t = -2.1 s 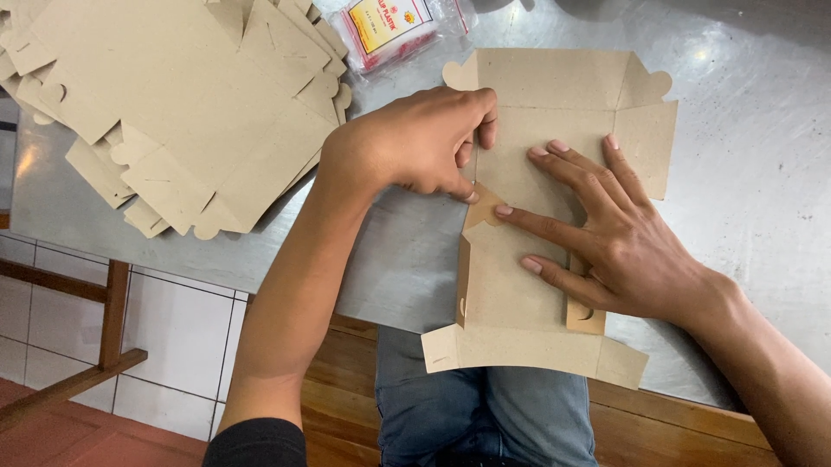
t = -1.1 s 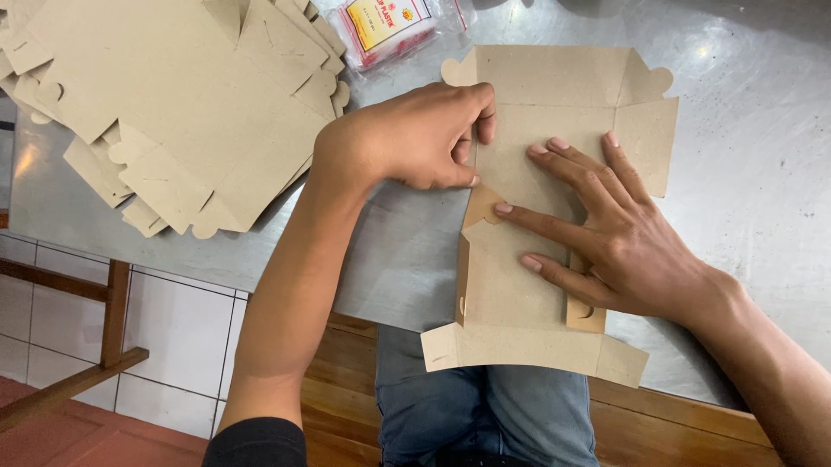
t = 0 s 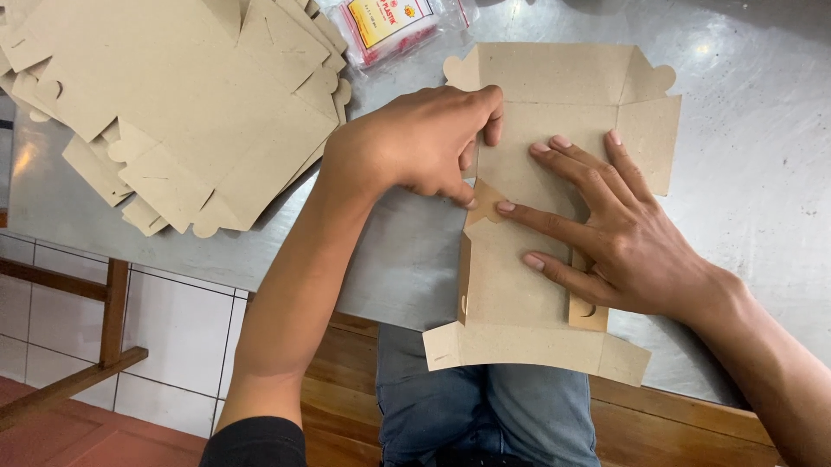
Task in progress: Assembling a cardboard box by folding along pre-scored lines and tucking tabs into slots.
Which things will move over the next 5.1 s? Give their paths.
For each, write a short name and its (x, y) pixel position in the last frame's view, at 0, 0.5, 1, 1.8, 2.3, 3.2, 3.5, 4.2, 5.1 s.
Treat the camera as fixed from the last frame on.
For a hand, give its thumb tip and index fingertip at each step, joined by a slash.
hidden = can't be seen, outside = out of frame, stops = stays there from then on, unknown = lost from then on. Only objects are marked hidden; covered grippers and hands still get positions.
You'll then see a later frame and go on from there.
left hand: (460, 201)/(483, 147) (467, 177)/(482, 147) (463, 202)/(483, 144) (468, 199)/(485, 149) (465, 174)/(480, 148) (471, 178)/(485, 145) (460, 206)/(486, 150) (569, 215)/(559, 137) (606, 236)/(591, 224)
right hand: (529, 260)/(502, 208) (529, 259)/(501, 209) (529, 259)/(502, 207) (530, 260)/(503, 208) (677, 186)/(604, 135) (503, 283)/(482, 225) (502, 280)/(482, 226) (647, 238)/(627, 152) (623, 186)/(637, 190)

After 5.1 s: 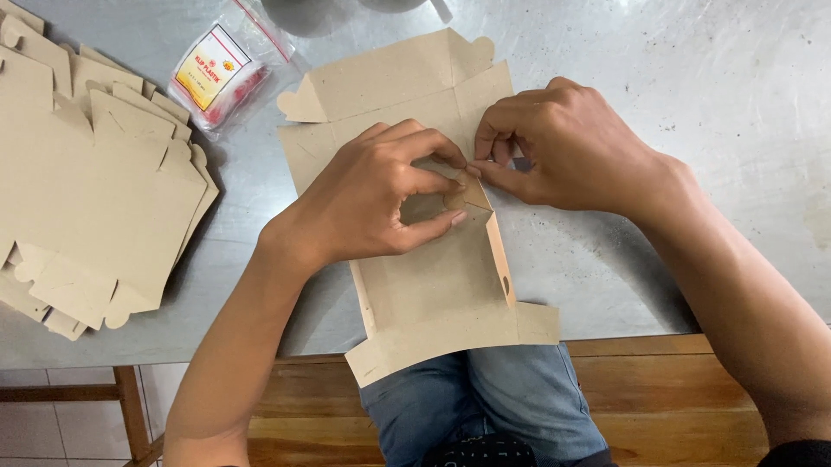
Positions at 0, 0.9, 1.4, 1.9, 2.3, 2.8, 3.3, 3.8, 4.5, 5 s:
brown cardboard box blank: (415, 202) (420, 222) (416, 221) (345, 197) (474, 287) (440, 243) (439, 226) (441, 215) (443, 212) (405, 192)
left hand: (463, 216)/(452, 208) (385, 212)/(351, 179) (348, 230)/(335, 212) (262, 333)/(218, 339) (311, 363)/(306, 388) (333, 305)/(388, 300) (325, 249)/(314, 232) (362, 201)/(305, 139) (366, 195)/(360, 152) (332, 144)/(244, 90)
right hand: (480, 162)/(492, 161) (449, 194)/(483, 134) (485, 195)/(469, 138) (548, 148)/(585, 89) (559, 153)/(567, 126) (596, 151)/(531, 179) (546, 194)/(536, 193) (537, 187)/(530, 188) (481, 158)/(459, 98) (518, 183)/(508, 140)

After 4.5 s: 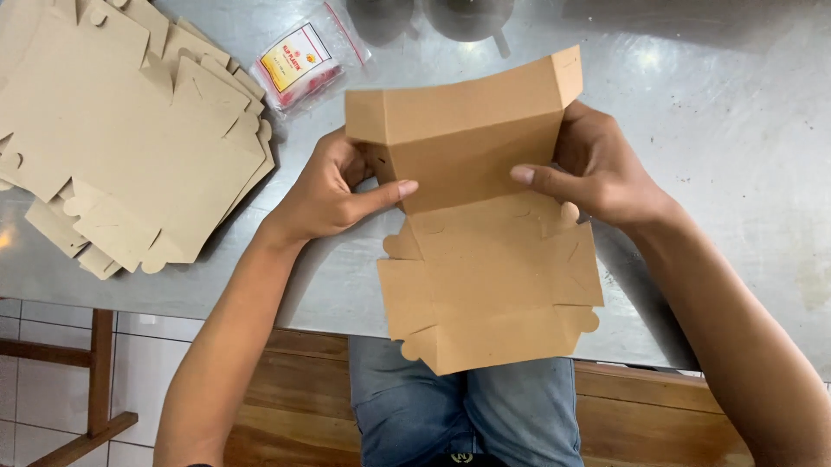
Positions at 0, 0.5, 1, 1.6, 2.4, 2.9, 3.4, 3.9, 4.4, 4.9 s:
brown cardboard box blank: (478, 214) (445, 192) stops
left hand: (412, 187)/(415, 149) (388, 139)/(332, 77) (496, 179)/(478, 170) (494, 186)/(482, 162) (488, 191)/(482, 188) stops
right hand: (522, 171)/(509, 119) (546, 202)/(542, 164) (525, 207)/(529, 173) (524, 201)/(497, 142) (502, 202)/(497, 139) (513, 170)/(510, 128) (506, 194)/(502, 136) (504, 202)/(497, 141) (512, 168)/(508, 126) (506, 204)/(504, 136)

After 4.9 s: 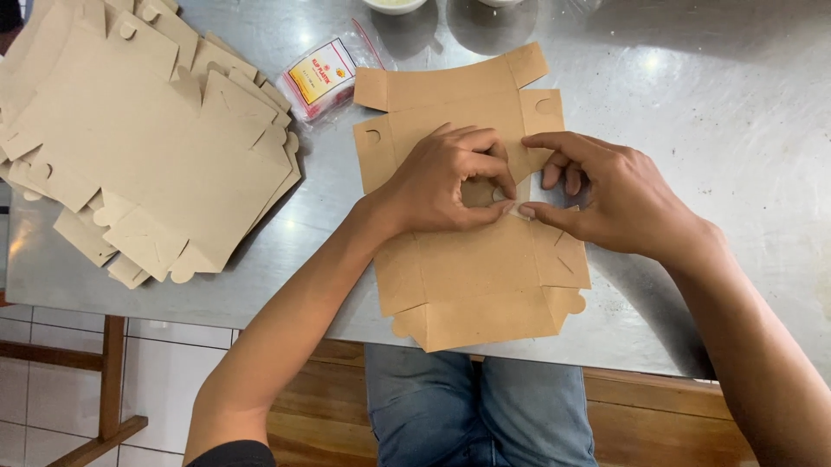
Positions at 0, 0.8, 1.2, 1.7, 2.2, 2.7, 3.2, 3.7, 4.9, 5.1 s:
left hand: (510, 204)/(510, 200) (510, 205)/(512, 199) (506, 206)/(515, 200) (504, 207)/(508, 186) (382, 236)/(369, 211) (388, 233)/(380, 224) (395, 234)/(378, 223) (393, 238)/(378, 216) (391, 231)/(392, 215) (397, 244)/(392, 221)
right hand: (530, 214)/(528, 148) (528, 211)/(528, 148) (526, 204)/(528, 151) (531, 187)/(527, 148) (530, 193)/(490, 174) (529, 193)/(499, 171) (531, 194)/(504, 170) (497, 198)/(475, 192) (446, 256)/(425, 225) (445, 254)/(423, 225)

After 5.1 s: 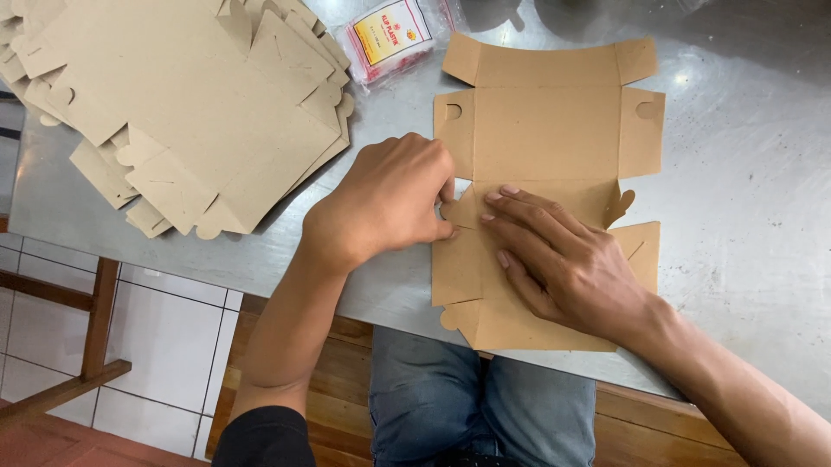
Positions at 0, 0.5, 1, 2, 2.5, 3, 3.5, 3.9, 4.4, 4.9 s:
brown cardboard box blank: (541, 196) (548, 196) (551, 195) (555, 202) (548, 208) (559, 215) (570, 210) (581, 207) stops
left hand: (441, 230)/(439, 205) (458, 233)/(453, 196) (445, 233)/(457, 189) (518, 123)/(509, 128) (514, 113)/(514, 109) (513, 126)/(508, 118) (498, 194)/(533, 110) (508, 207)/(539, 107) (512, 231)/(544, 107) (513, 214)/(547, 107)
right hand: (502, 250)/(485, 216) (505, 247)/(489, 218) (503, 247)/(494, 219) (462, 218)/(467, 204) (479, 234)/(457, 199) (488, 241)/(479, 219) (521, 224)/(519, 212) (532, 212)/(531, 211) (531, 210)/(531, 207) (530, 212)/(524, 185)

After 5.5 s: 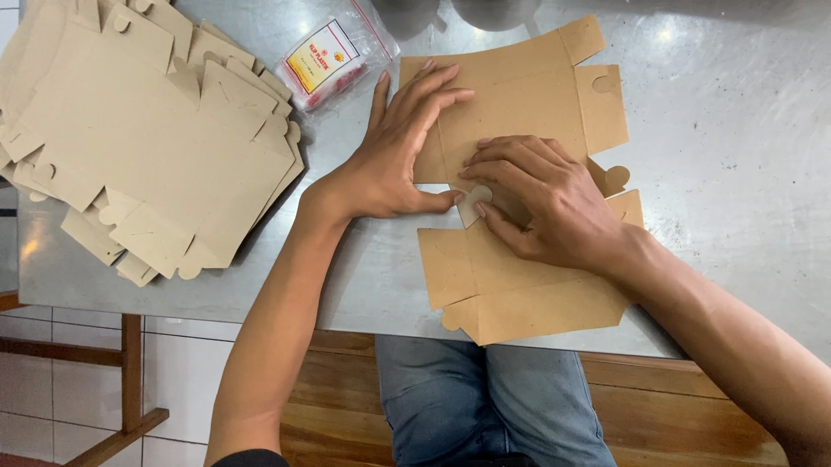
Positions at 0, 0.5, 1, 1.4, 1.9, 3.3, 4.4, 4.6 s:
left hand: (461, 200)/(474, 99) (473, 217)/(474, 100) (473, 217)/(474, 102) (462, 201)/(475, 101) (462, 199)/(475, 101) (458, 197)/(475, 93) (479, 225)/(477, 101) (447, 216)/(477, 178)
right hand: (478, 200)/(465, 174) (476, 199)/(463, 176) (476, 198)/(463, 177) (476, 198)/(463, 175) (477, 199)/(464, 176) (478, 200)/(465, 176) (480, 203)/(467, 175) (565, 176)/(528, 156)

